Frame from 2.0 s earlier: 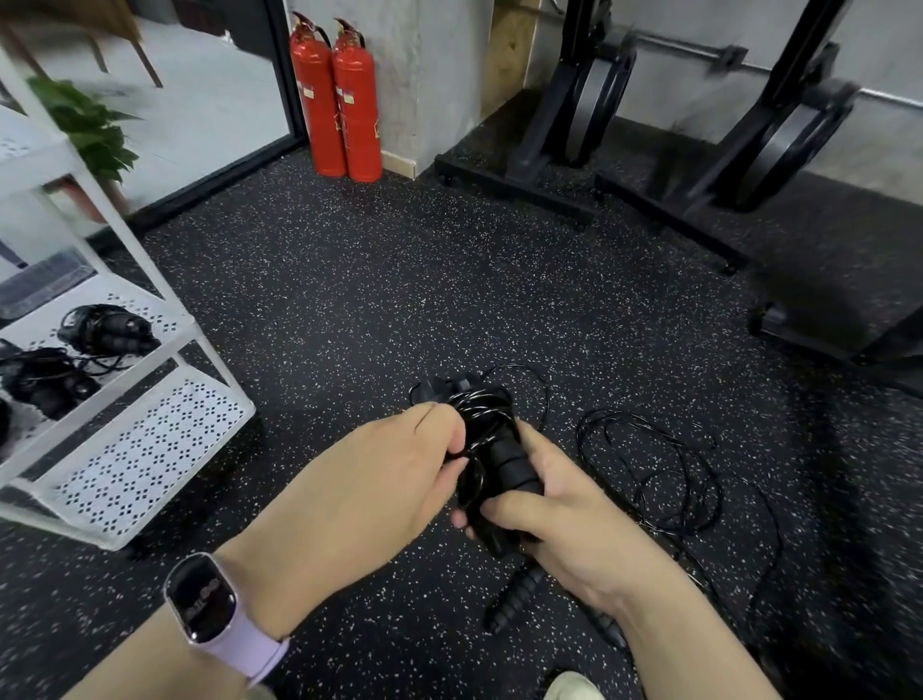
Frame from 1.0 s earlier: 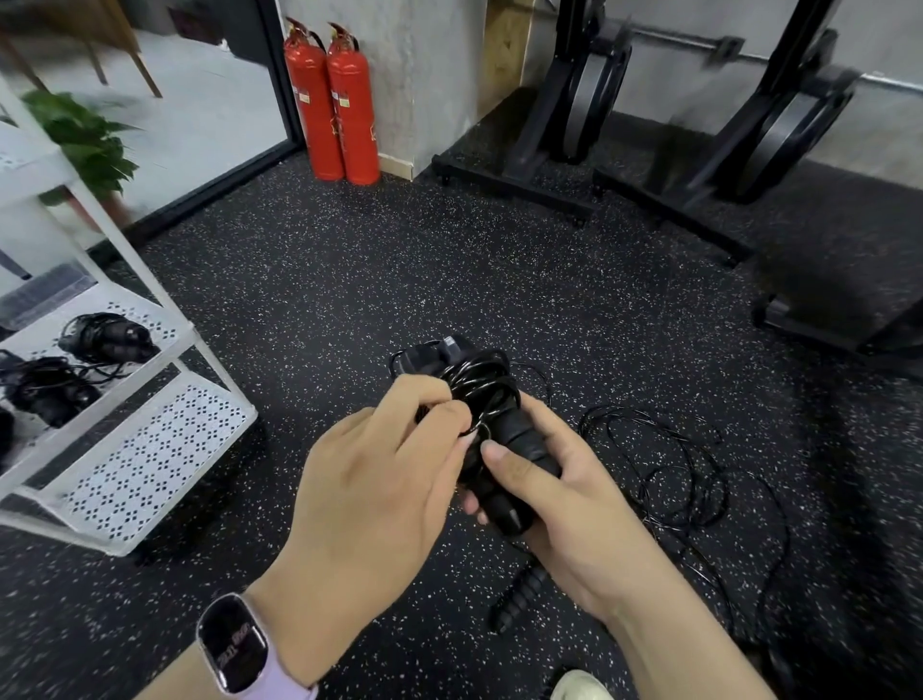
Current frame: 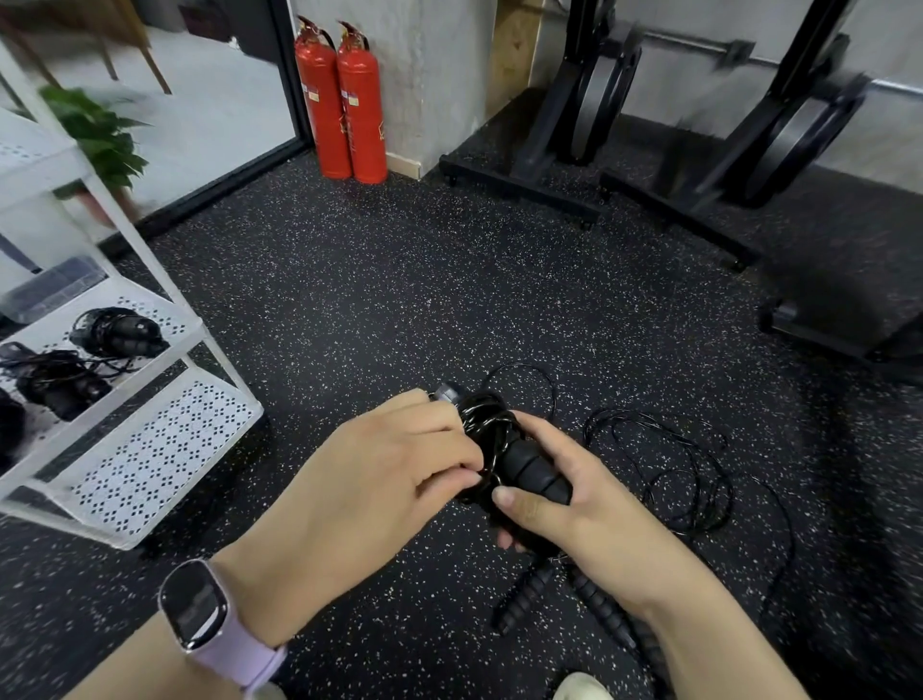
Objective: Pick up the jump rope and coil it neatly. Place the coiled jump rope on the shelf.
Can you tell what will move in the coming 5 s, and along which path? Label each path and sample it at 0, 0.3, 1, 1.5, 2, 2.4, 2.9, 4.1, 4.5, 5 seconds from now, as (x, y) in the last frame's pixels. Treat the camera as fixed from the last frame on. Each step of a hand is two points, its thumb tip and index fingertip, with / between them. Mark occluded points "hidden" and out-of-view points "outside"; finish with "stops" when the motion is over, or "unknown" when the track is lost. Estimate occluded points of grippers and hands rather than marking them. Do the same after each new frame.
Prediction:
black jump rope with foam handles: (503, 447) (512, 455) (503, 427) (497, 435) (513, 454) (502, 451) (471, 441) (259, 381) outside outside
left hand: (479, 472)/(480, 473) (491, 484)/(494, 482) (465, 444)/(465, 440) (470, 447)/(470, 445) (487, 449)/(485, 441) (478, 459)/(460, 468) (436, 425)/(412, 456) (295, 371)/(271, 359) (36, 373)/(11, 372) outside
right hand: (491, 493)/(484, 422) (497, 496)/(489, 425) (487, 446)/(495, 405) (492, 438)/(497, 430) (513, 463)/(502, 453) (493, 445)/(503, 446) (476, 446)/(479, 438) (302, 367)/(280, 336) (28, 403)/(37, 358) outside

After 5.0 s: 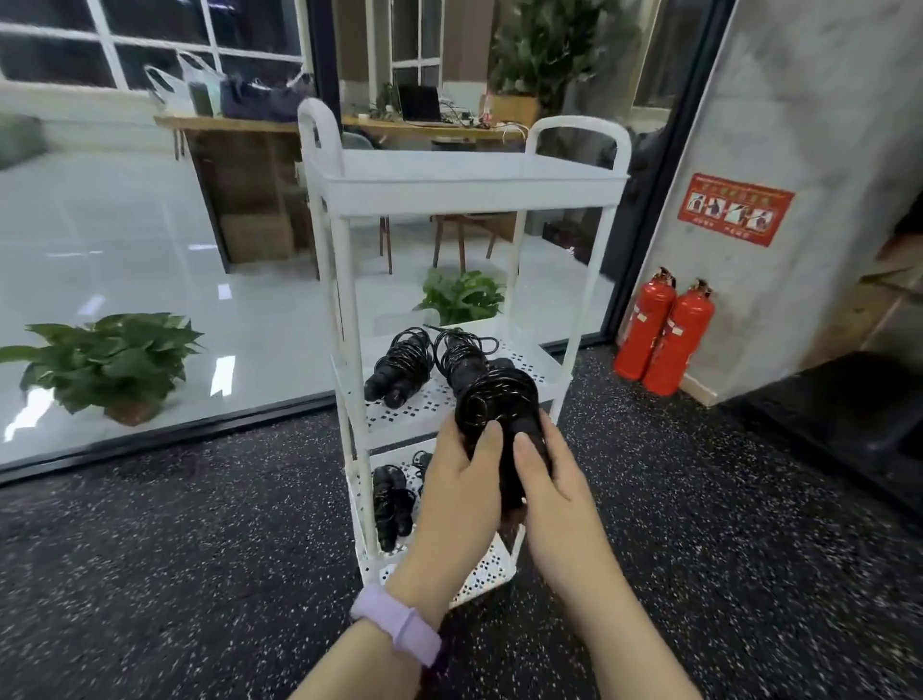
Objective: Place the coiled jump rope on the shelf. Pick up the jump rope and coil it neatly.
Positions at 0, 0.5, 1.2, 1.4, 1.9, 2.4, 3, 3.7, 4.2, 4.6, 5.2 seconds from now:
black jump rope with foam handles: (499, 411) (521, 331) (511, 345) stops
left hand: (492, 422)/(496, 406) (534, 340)/(515, 339) (521, 365)/(490, 336) (516, 369)/(502, 345) (704, 553)/(691, 563) outside outside outside outside outside outside
right hand: (516, 436)/(518, 401) (540, 331)/(531, 332) (532, 344)/(536, 350) (546, 357)/(541, 341) (743, 560)/(725, 535) outside outside outside outside outside outside

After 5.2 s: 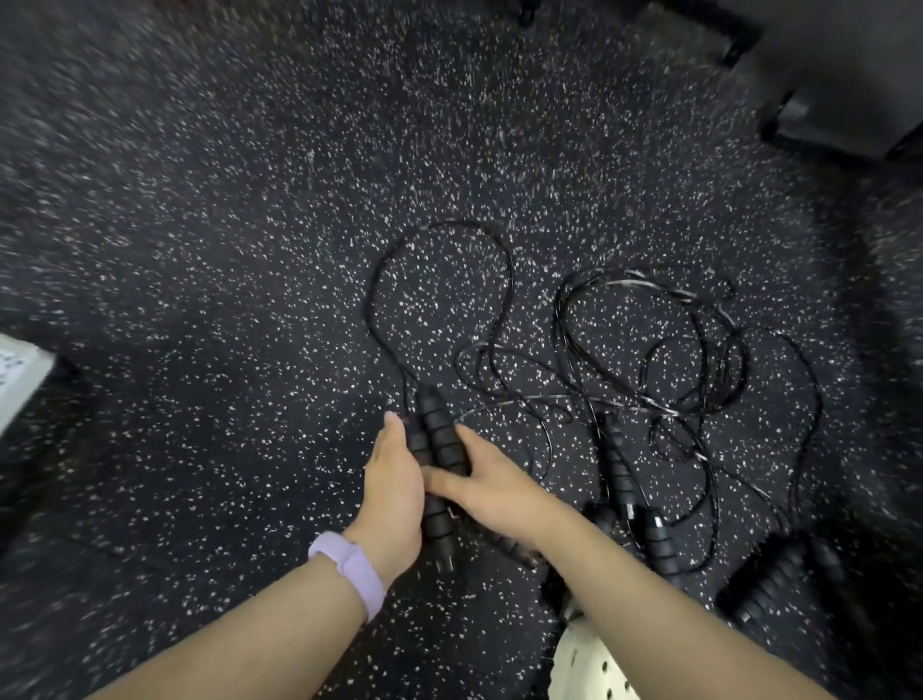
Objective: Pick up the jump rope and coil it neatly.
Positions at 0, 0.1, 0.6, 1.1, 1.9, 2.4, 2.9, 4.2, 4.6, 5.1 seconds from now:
left hand: (386, 413)/(424, 423) (381, 389)/(426, 406) unknown
right hand: (411, 472)/(418, 447) (408, 454)/(413, 428) unknown

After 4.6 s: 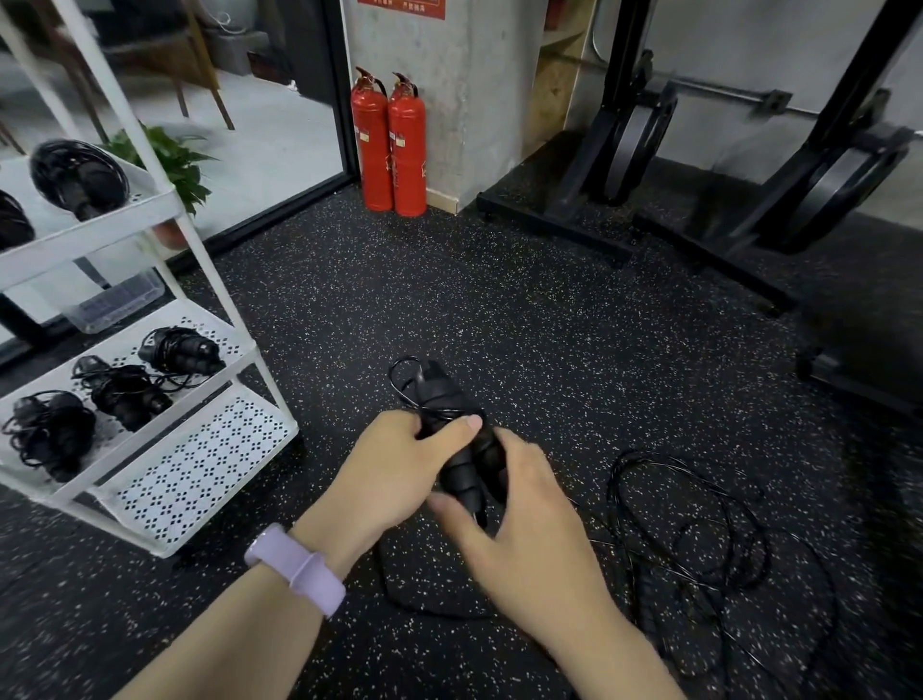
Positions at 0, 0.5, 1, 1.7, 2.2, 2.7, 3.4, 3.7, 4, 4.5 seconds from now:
black jump rope with foam handles: (459, 436) (496, 420) (503, 407) (484, 422) (525, 407) (487, 435) (470, 550) (469, 527) (540, 389) (570, 383)
left hand: (476, 413)/(468, 456) (497, 398)/(489, 447) (487, 389)/(457, 463) (511, 419)/(492, 465) (471, 438)/(457, 463) (470, 461)/(471, 459) (497, 499)/(470, 500) (476, 468)/(480, 488) (480, 444)/(478, 481) (471, 468)/(450, 487)
right hand: (434, 494)/(472, 437) (531, 412)/(461, 437) (493, 454)/(516, 453) (519, 422)/(453, 445) (548, 421)/(529, 409) (502, 449)/(494, 442) (496, 493)/(516, 564) (514, 479)/(503, 546) (567, 397)/(519, 414) (631, 391)/(571, 390)

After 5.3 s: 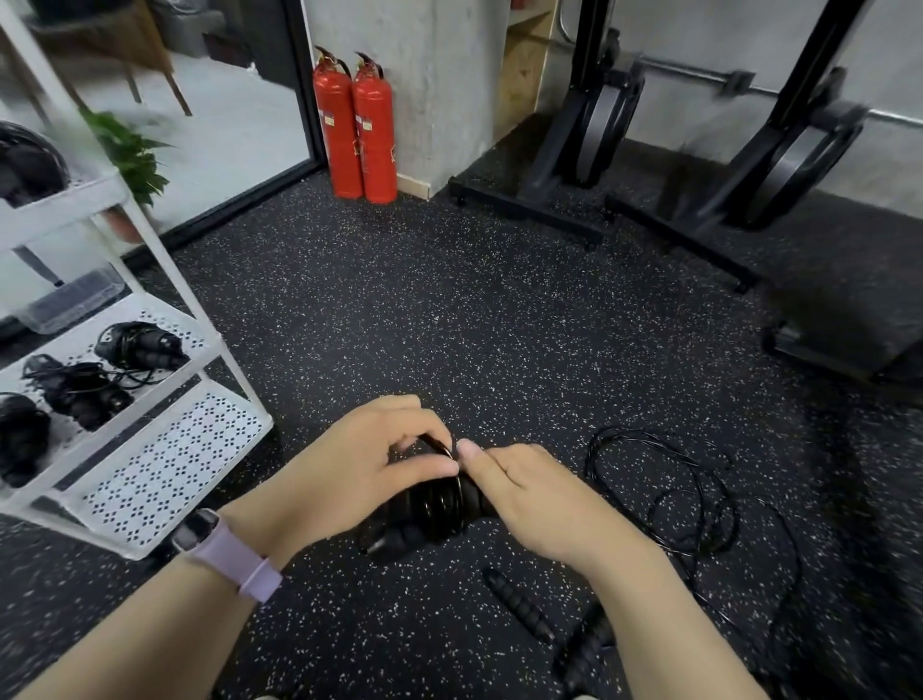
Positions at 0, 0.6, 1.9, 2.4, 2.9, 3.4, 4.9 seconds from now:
black jump rope with foam handles: (436, 505) (440, 442) (423, 526) (432, 483) (533, 396) (469, 502) (470, 445)
left hand: (455, 461)/(454, 463) (388, 461)/(406, 466) (466, 484)/(451, 468) (419, 451)/(417, 463) (425, 443)/(397, 471) (452, 504)/(433, 486) (465, 476)/(451, 465)
right hand: (460, 440)/(493, 509) (510, 399)/(489, 455) (461, 434)/(466, 504) (507, 393)/(481, 473) (596, 377)/(551, 415) (482, 452)/(523, 485) (511, 410)/(539, 452)

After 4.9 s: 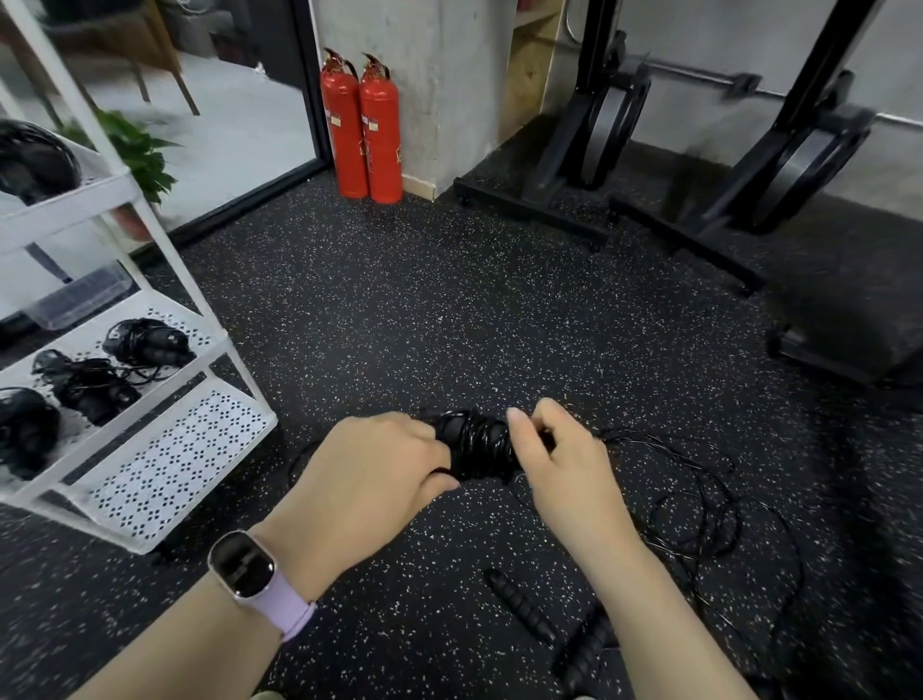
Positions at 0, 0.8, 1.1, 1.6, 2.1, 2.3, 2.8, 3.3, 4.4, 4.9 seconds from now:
black jump rope with foam handles: (473, 445) (484, 531) (471, 465) (468, 423) (483, 423) (482, 427) (480, 480) (487, 445) (488, 455) (478, 465)
left hand: (468, 475)/(454, 464) (483, 456)/(427, 493) (456, 434)/(467, 469) (430, 415)/(440, 438) (436, 407)/(430, 375) (463, 441)/(447, 373) (476, 463)/(476, 390) (444, 411)/(412, 335) (440, 400)/(453, 418) (451, 423)/(454, 450)
right hand: (513, 410)/(541, 452) (514, 460)/(515, 478) (499, 432)/(500, 459) (506, 434)/(485, 450) (499, 441)/(464, 454) (525, 406)/(451, 448) (474, 409)/(436, 431) (485, 425)/(454, 428) (483, 435)/(450, 446) (475, 443)/(448, 461)

